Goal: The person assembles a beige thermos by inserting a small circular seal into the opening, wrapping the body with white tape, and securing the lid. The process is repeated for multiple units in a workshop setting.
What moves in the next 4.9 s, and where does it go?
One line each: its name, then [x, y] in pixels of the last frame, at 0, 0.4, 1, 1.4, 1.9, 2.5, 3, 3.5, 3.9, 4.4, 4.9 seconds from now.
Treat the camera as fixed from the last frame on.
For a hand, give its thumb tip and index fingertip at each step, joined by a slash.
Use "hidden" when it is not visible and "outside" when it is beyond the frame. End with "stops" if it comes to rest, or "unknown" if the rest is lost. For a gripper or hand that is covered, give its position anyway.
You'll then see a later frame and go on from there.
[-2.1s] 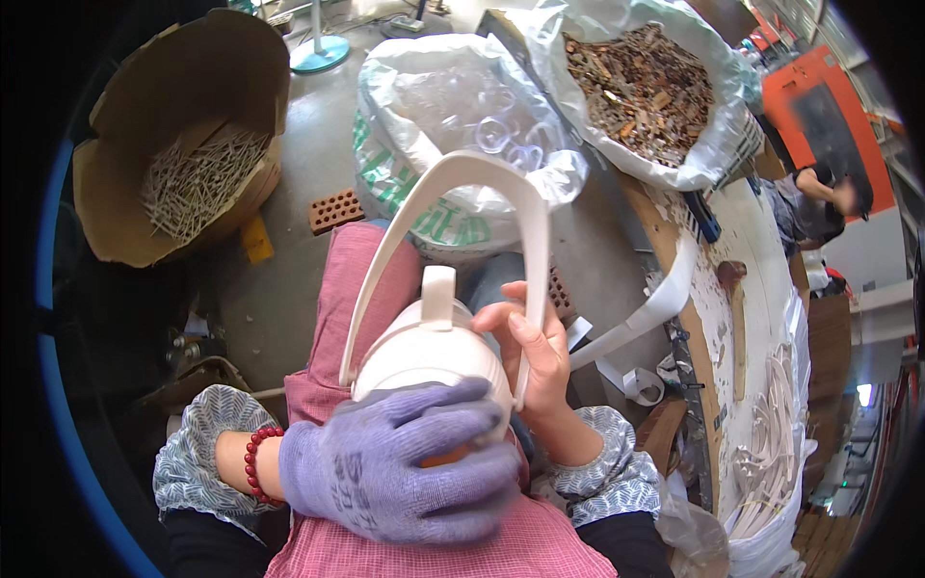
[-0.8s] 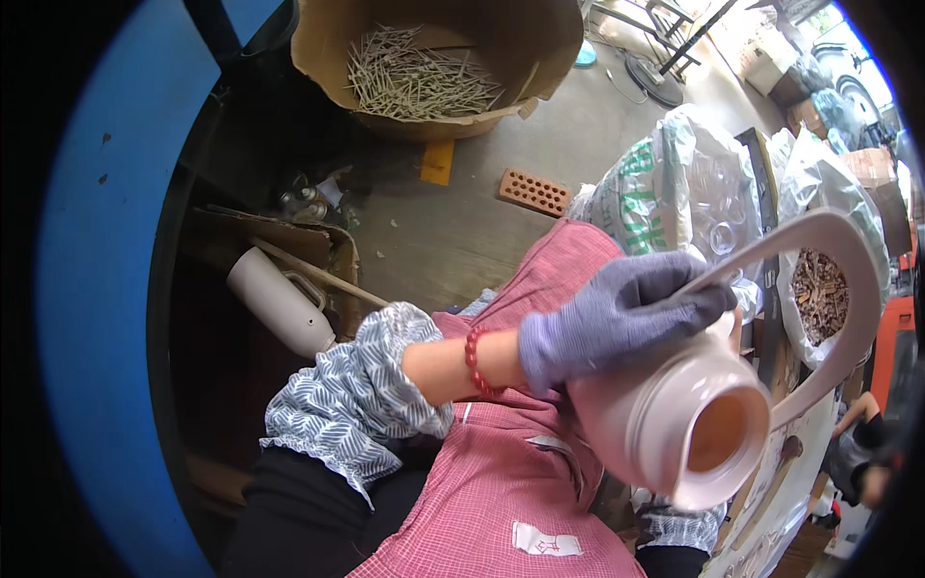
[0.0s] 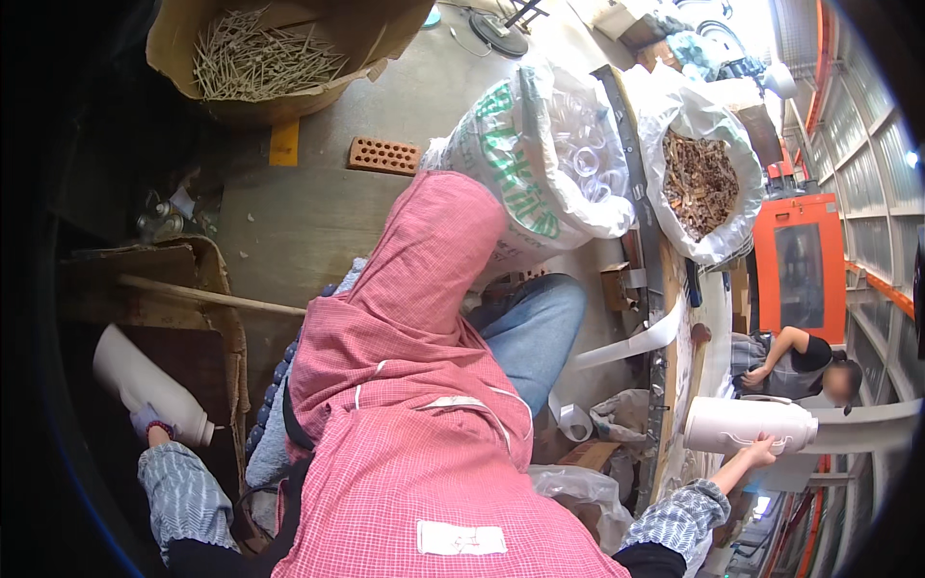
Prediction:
beige thermos body: [749, 426] [753, 416] [747, 389] stops
beige thermos body: [150, 387] [181, 213] [523, 275] [498, 171] [468, 116] [556, 149] [620, 52] [707, 245] [669, 191] [639, 198] [667, 241]
beige plastic sprue stick: hidden hidden hidden outside outside [636, 132] hidden hidden hidden hidden hidden
clear ring seal: hidden hidden hidden hidden hidden [583, 139] [646, 209] [693, 270] [723, 255] hidden hidden
left hand: [148, 401]/[147, 411] [135, 300]/[125, 272] [487, 127]/[436, 93] [550, 17]/outside [626, 17]/outside [638, 171]/[658, 112] [641, 0]/outside [702, 235]/[764, 235] [695, 267]/[756, 223] [675, 288]/[730, 255] [690, 270]/[722, 254]
right hand: [780, 430]/[772, 432] [773, 425]/[767, 431] [534, 301]/[531, 249] [580, 208]/[568, 190] [576, 189]/[580, 175] [585, 141]/[583, 129] [637, 210]/[631, 210] [704, 277]/[691, 271] [718, 258]/[724, 248] [666, 274]/[672, 260] [716, 316]/[714, 301]

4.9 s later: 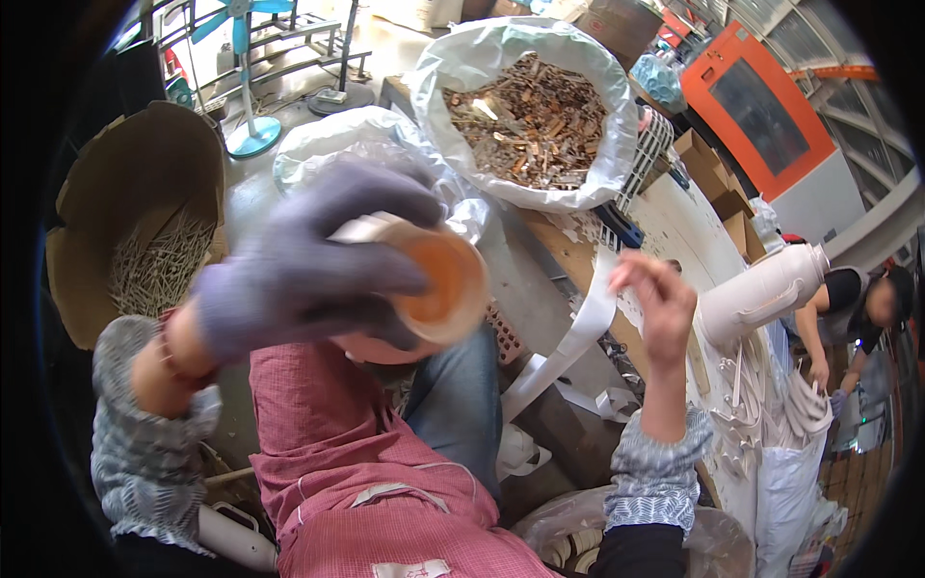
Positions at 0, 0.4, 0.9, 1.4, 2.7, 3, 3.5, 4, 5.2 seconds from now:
beige thermos body: [405, 289] [351, 349] [348, 315] [348, 315] [358, 341] [364, 345] [339, 415] [386, 438] [386, 450]
long white label backing strip: [585, 325] [585, 309] [585, 325] [580, 327] [485, 318] stops
dark logo sticker: hidden hidden hidden [594, 281] [364, 326] [367, 315] hidden hidden hidden
small copper trim piece: hidden hidden hidden hidden hidden hidden hidden [516, 137] [399, 352]
left hand: [394, 342]/[415, 289] [356, 210]/[346, 206] [578, 324]/[597, 302] [441, 252]/[454, 237] [341, 308]/[350, 259] [352, 317]/[350, 256] [290, 360]/[286, 342] [356, 379]/[368, 350] [380, 363]/[386, 341]
right hand: [619, 283]/[607, 264] [602, 234]/[606, 224] [602, 228]/[612, 210] [603, 271]/[605, 258] [382, 319]/[384, 321] [389, 314]/[398, 294] [486, 174]/[476, 164] [510, 151]/[512, 150] [412, 362]/[402, 341]

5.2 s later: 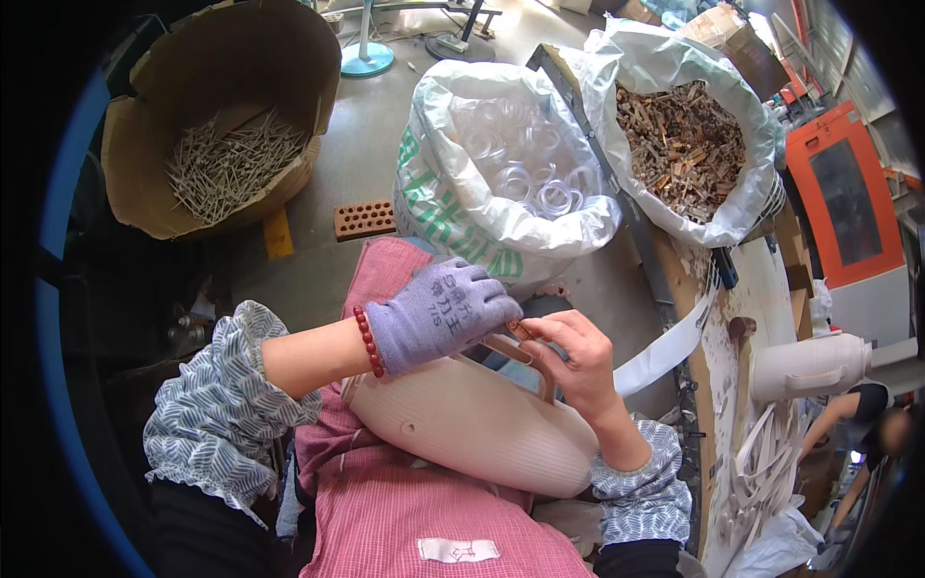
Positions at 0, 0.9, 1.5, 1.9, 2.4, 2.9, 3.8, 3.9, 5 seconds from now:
beige thermos body: [470, 423] [465, 413] [501, 366] [477, 402] [428, 392] [432, 391] [572, 394] [560, 385] [506, 217]
small copper trim piece: [519, 329] hidden hidden hidden hidden hidden [623, 356] [608, 331] [511, 130]
small copper trim piece: hidden hidden [671, 174] [530, 328] [463, 432] [471, 438] hidden hidden hidden
round beige base cap: hidden hidden hidden hidden hidden hidden [597, 575] [597, 575] [446, 465]
left hand: [495, 334]/[509, 315] [491, 347]/[471, 345] [464, 428]/[488, 391] [491, 337]/[523, 313] [418, 457]/[445, 412] [420, 455]/[457, 425] [563, 259]/[574, 258] [533, 243]/[542, 239] [341, 155]/[349, 118]
right hand: [526, 343]/[527, 320] [504, 355]/[504, 337] [675, 178]/[678, 174] [538, 327]/[526, 309] [477, 449]/[467, 433] [481, 461]/[469, 428] [611, 538]/[604, 542] [609, 542]/[604, 540] [464, 510]/[454, 464]

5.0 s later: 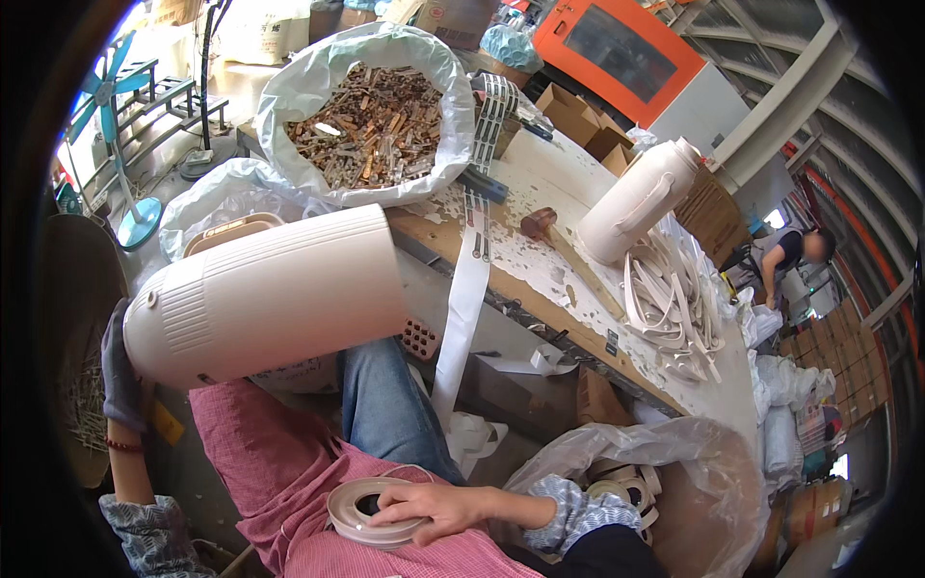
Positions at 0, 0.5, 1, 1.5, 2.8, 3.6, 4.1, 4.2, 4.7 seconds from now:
beige thermos body: [267, 296] [321, 348] [310, 368] [355, 426] [308, 470] [283, 485] [344, 296] [514, 231] [653, 213]
beige arched carry handle: hidden hidden hidden hidden [311, 335] [207, 355] hidden [444, 345] [639, 179]
dark logo sticker: hidden [264, 418] [227, 428] hidden hidden hidden hidden [475, 205] hidden
small copper trim piece: [231, 228] [282, 274] hidden hidden hidden hidden hidden hidden hidden
round beige base cap: [376, 512] [469, 298] [459, 344] hidden hidden hidden hidden hidden hidden
left hand: [140, 335]/[131, 303] [181, 358]/[181, 341] [181, 362]/[188, 346] [231, 402]/[216, 346] [303, 431]/[298, 432] [255, 412]/[266, 399] [199, 307]/[221, 270] [240, 397]/[266, 362] [253, 411]/[256, 376]
right hand: [405, 537]/[366, 506] [471, 332]/[478, 297] [445, 401]/[457, 352] [469, 320]/[459, 317] [375, 400]/[357, 391] [375, 355]/[335, 379] [407, 231]/[399, 215] [564, 207]/[555, 202] [690, 220]/[693, 232]

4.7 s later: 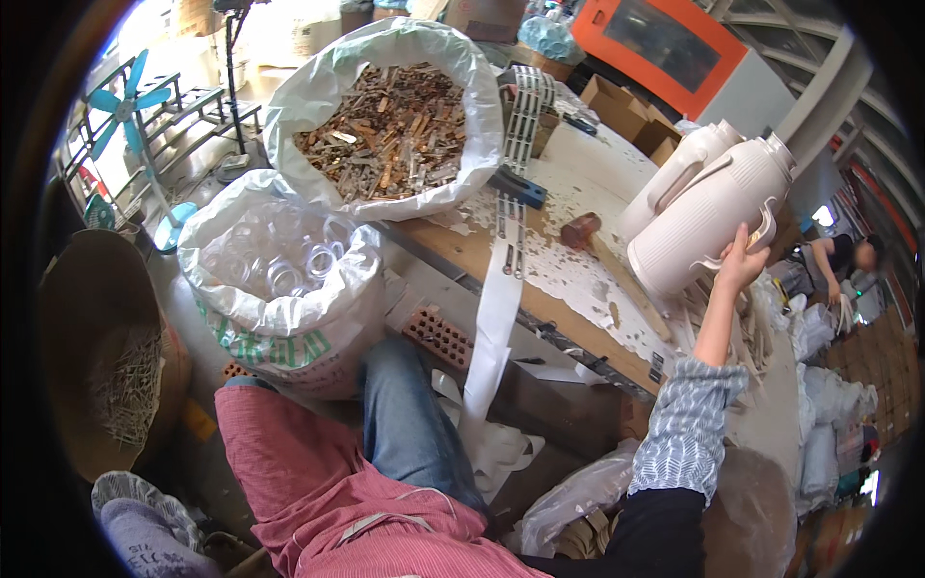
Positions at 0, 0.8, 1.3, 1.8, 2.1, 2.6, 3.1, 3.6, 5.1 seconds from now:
beige thermos body: [708, 217] [647, 144] stops
beige thermos body: outside outside outside [217, 573] [197, 437] [219, 362] hidden hidden [258, 340]
beige arched carry handle: [691, 181] hidden hidden [630, 111] stops
clear ring seal: hidden hidden hidden hidden hidden hidden [300, 259] [266, 236] hidden
left hand: [240, 452]/[247, 415] [151, 495]/[153, 489] outside [227, 561]/[216, 565] [253, 543]/[247, 539] [164, 520]/[63, 349] [96, 450]/[86, 429] unknown
right hand: [749, 226]/[751, 240] [272, 499]/[247, 490] unknown

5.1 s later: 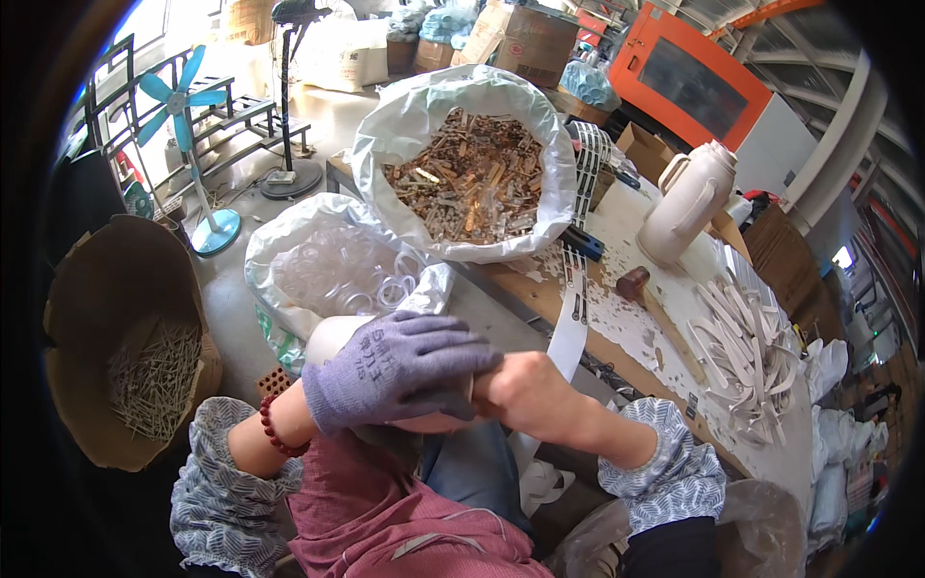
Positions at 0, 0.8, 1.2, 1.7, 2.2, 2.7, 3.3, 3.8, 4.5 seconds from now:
beige thermos body: [369, 368] [344, 358] [361, 427] [354, 432] [365, 430] [333, 516] [372, 490] [408, 506] [398, 514]
dark logo sticker: hidden [578, 303] [497, 349] [356, 418] [354, 405] hidden hidden hidden hidden
small copper trim piece: hidden hidden hidden hidden hidden hidden [463, 186] [409, 290] [374, 447]
left hand: [455, 415]/[489, 356] [215, 244]/[216, 226] [317, 334]/[304, 317] [324, 390]/[327, 361] [346, 412]/[324, 359] [267, 452]/[266, 439] [324, 478]/[314, 460] [374, 431]/[363, 396] [366, 462]/[371, 443]
right hand: [483, 406]/[472, 400] [578, 299]/[582, 290] [478, 366]/[481, 360] [368, 407]/[372, 410] [377, 398]/[378, 380] [431, 254]/[429, 253] [457, 195]/[464, 195] [419, 286]/[424, 285] [399, 447]/[383, 435]

